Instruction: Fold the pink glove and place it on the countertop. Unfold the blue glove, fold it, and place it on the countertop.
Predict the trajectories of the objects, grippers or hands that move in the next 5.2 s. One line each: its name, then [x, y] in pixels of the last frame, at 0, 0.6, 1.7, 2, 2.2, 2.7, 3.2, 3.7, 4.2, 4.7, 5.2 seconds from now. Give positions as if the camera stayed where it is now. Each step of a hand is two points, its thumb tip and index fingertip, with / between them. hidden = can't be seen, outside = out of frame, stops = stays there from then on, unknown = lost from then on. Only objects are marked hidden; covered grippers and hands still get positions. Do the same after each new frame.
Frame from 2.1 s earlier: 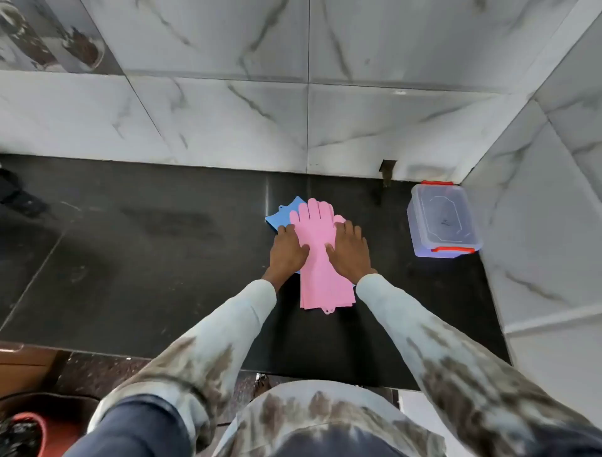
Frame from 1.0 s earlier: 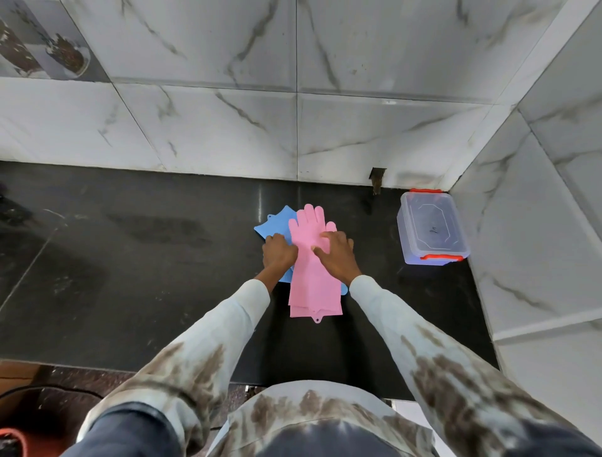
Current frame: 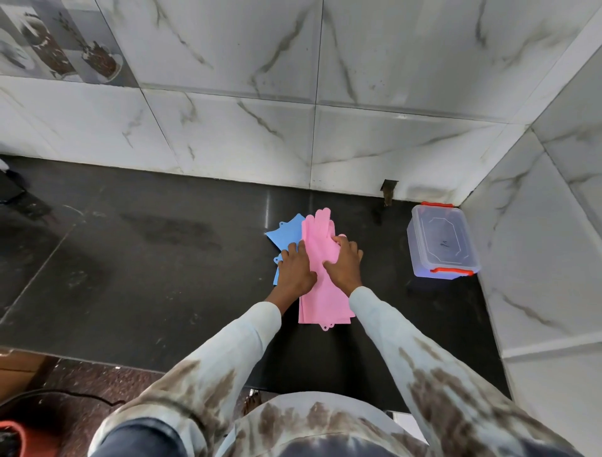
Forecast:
pink rubber glove: [326, 266] [333, 267] [330, 265] [295, 281] [269, 288] [274, 279] stops
pink rubber glove: [318, 316] [306, 299] [306, 299] [306, 299] [276, 280] [283, 245] stops
blue rubber glove: [287, 234] [295, 234] [284, 216] [255, 201] [270, 208] [335, 223] [375, 249] [356, 265] [366, 252] [387, 290] [386, 289]
blue rubber glove: [278, 270] hidden [270, 250] [242, 244] [250, 244] [307, 248] [387, 290] [343, 299] [359, 295] [352, 278] [352, 289]
left hand: [313, 271]/[302, 242] [305, 267]/[294, 241] [276, 220]/[273, 220] [256, 211]/[258, 211] [268, 213]/[274, 213] [331, 226]/[334, 216] [347, 262]/[357, 257] [341, 250]/[345, 243] [353, 239]/[361, 226] [372, 290]/[371, 280] [331, 272]/[326, 251]
right hand: [325, 261]/[337, 239] [343, 245]/[348, 238] [362, 248]/[357, 240] [314, 264]/[343, 258] [299, 266]/[311, 255] [361, 255]/[356, 251] [386, 265]/[374, 264] [348, 292]/[343, 286] [364, 263]/[373, 278] [394, 289]/[387, 288] [397, 300]/[396, 296]

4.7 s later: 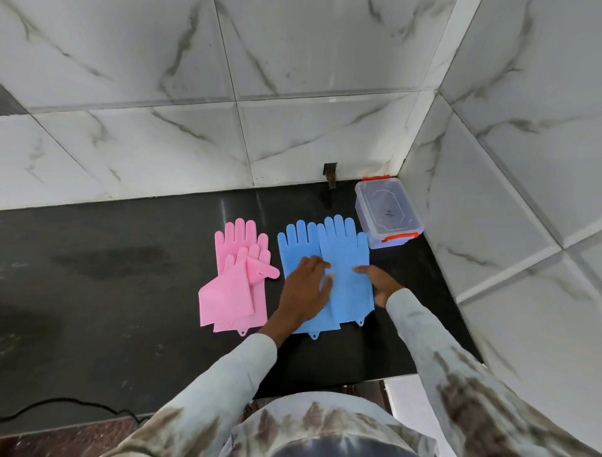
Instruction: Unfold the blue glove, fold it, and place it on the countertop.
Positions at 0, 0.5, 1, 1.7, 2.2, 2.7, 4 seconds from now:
blue rubber glove: [346, 269] [346, 268] [341, 259] [328, 258] [325, 265] [328, 264] [341, 269]
blue rubber glove: [303, 269] [307, 278] [310, 273] [294, 275] [284, 276] [285, 270] [289, 274]
left hand: [331, 273]/[329, 263] [290, 265]/[281, 246] [302, 273]/[299, 253] [281, 275]/[274, 255] [277, 280]/[271, 258] [310, 270]/[302, 259] [289, 273]/[275, 256]
right hand: [352, 266]/[346, 267] [358, 276]/[356, 272] [348, 247]/[351, 236] [334, 247]/[334, 233] [318, 293]/[299, 303] [320, 273]/[313, 291] [354, 252]/[361, 254]

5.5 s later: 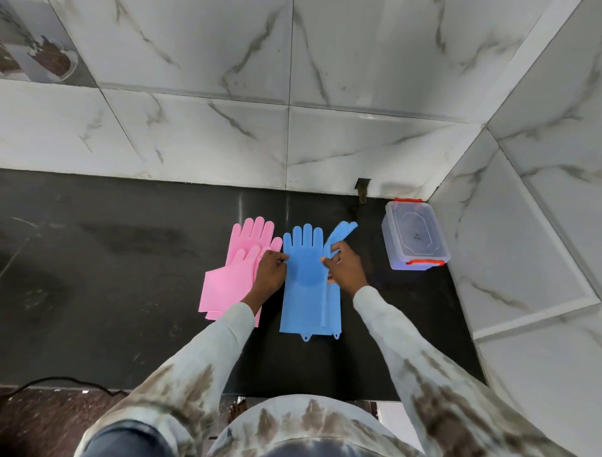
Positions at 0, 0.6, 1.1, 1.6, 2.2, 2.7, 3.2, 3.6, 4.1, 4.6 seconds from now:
blue rubber glove: [333, 278] [309, 278] [307, 279] [308, 280] [310, 282] [313, 281] [314, 271] [311, 261] [309, 258] [309, 250]
blue rubber glove: [304, 280] [286, 301] hidden hidden hidden hidden hidden hidden hidden hidden
left hand: [283, 260]/[284, 258] [289, 260]/[284, 258] [291, 257]/[286, 260] [294, 262]/[285, 251] [293, 275]/[288, 268] [297, 299]/[309, 286] [305, 276]/[299, 283] [303, 246]/[295, 247] [299, 264]/[297, 238] [310, 269]/[306, 244]
right hand: [324, 258]/[329, 253] [334, 279]/[338, 285] [328, 287]/[332, 290] [332, 294]/[337, 288] [329, 300]/[326, 296] [336, 301]/[326, 295] [326, 296]/[327, 287] [328, 259]/[328, 270] [326, 261]/[336, 254] [312, 265]/[325, 247]

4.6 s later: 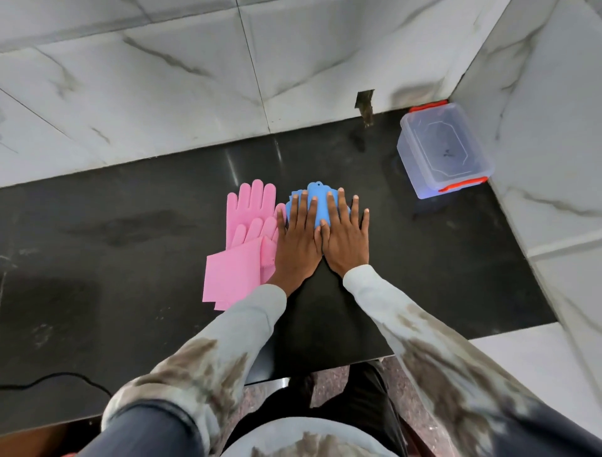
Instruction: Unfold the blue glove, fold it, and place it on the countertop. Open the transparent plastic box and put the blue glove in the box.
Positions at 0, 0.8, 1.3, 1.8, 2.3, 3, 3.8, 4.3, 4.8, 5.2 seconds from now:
blue rubber glove: [318, 209] [342, 225] stops
transparent plastic box with red latches: [441, 154] [446, 153] [418, 160] [414, 186] [412, 187] [413, 180] [406, 190] [401, 186] stops
transparent plastic lid: [446, 147] [449, 144] [422, 150] [414, 174] [410, 175] [413, 172] [405, 166] [457, 178] [449, 185] [454, 185]
left hand: [323, 227]/[311, 198] [449, 180]/[458, 146] [463, 184]/[458, 184] [404, 181]/[381, 171] [400, 185]/[378, 176] [364, 170]/[356, 177] [390, 156]/[394, 167] [392, 180]/[375, 170] [376, 178]/[357, 169] [320, 215]/[305, 195]
right hand: [325, 221]/[335, 196] [483, 172]/[489, 182] [475, 170]/[484, 175] [486, 161]/[480, 167] [427, 186]/[444, 142] [398, 195]/[416, 146] [398, 172]/[426, 155] [501, 163]/[468, 167] [491, 184]/[490, 161] [377, 185]/[366, 166]

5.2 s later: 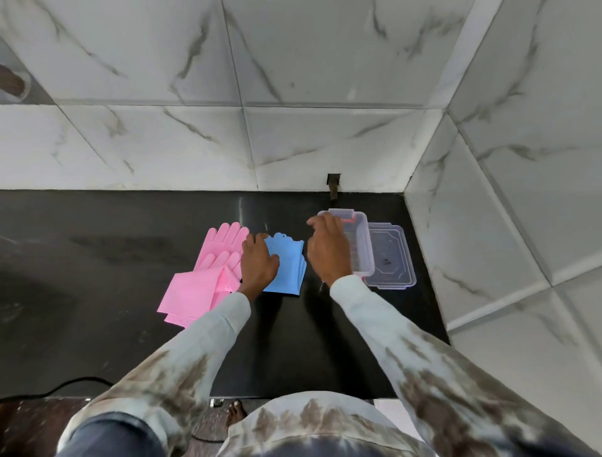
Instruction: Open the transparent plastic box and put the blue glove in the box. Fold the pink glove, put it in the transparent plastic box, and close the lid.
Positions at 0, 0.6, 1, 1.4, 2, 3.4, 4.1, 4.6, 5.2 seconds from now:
pink rubber glove: [198, 287] [198, 287] [198, 287] [198, 287] [198, 287] [198, 287] [198, 287] [210, 293] [234, 270]
pink rubber glove: [219, 248] [219, 248] [219, 248] [219, 248] [219, 248] [219, 248] [219, 248] [217, 252] [208, 302]
blue rubber glove: [284, 265] [275, 261] [271, 270] [287, 235] [347, 236] [338, 237] [336, 248] stops
left hand: [272, 254]/[266, 238] [268, 255]/[255, 238] [272, 251]/[265, 248] [285, 221]/[289, 220] [343, 219]/[337, 217] [327, 249]/[323, 235] [256, 242]/[260, 229] [208, 275]/[191, 267] [192, 227]/[203, 246]
right hand: [316, 238]/[311, 223] [280, 271]/[300, 252] [283, 268]/[298, 254] [301, 227]/[320, 216] [367, 223]/[375, 219] [333, 250]/[347, 230] [273, 233]/[274, 227] [219, 276]/[223, 293] [222, 254]/[223, 253]

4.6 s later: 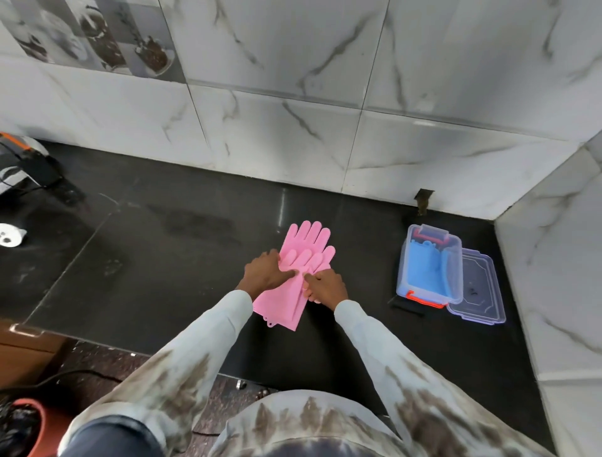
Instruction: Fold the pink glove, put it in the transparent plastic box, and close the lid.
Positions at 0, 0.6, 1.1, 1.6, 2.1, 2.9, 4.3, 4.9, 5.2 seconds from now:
pink rubber glove: [284, 285] [313, 269] [333, 268] [340, 260] [356, 275] [358, 277] [358, 275] [333, 273] [307, 268]
pink rubber glove: [301, 248] [294, 297] [295, 269] [295, 269] [305, 271] [308, 264] [307, 265] [304, 265] [287, 265]
left hand: [296, 271]/[277, 259] [293, 221]/[293, 241] [315, 271]/[313, 262] [349, 259]/[355, 238] [298, 261]/[298, 252] [309, 260]/[296, 243] [280, 252]/[278, 243] [285, 254]/[286, 244] [283, 244]/[285, 258]
right hand: [308, 274]/[308, 291] [319, 253]/[314, 252] [340, 293]/[338, 293] [354, 237]/[337, 236] [372, 283]/[375, 276] [373, 284]/[380, 279] [369, 272]/[385, 258] [341, 249]/[347, 231] [297, 253]/[302, 237]

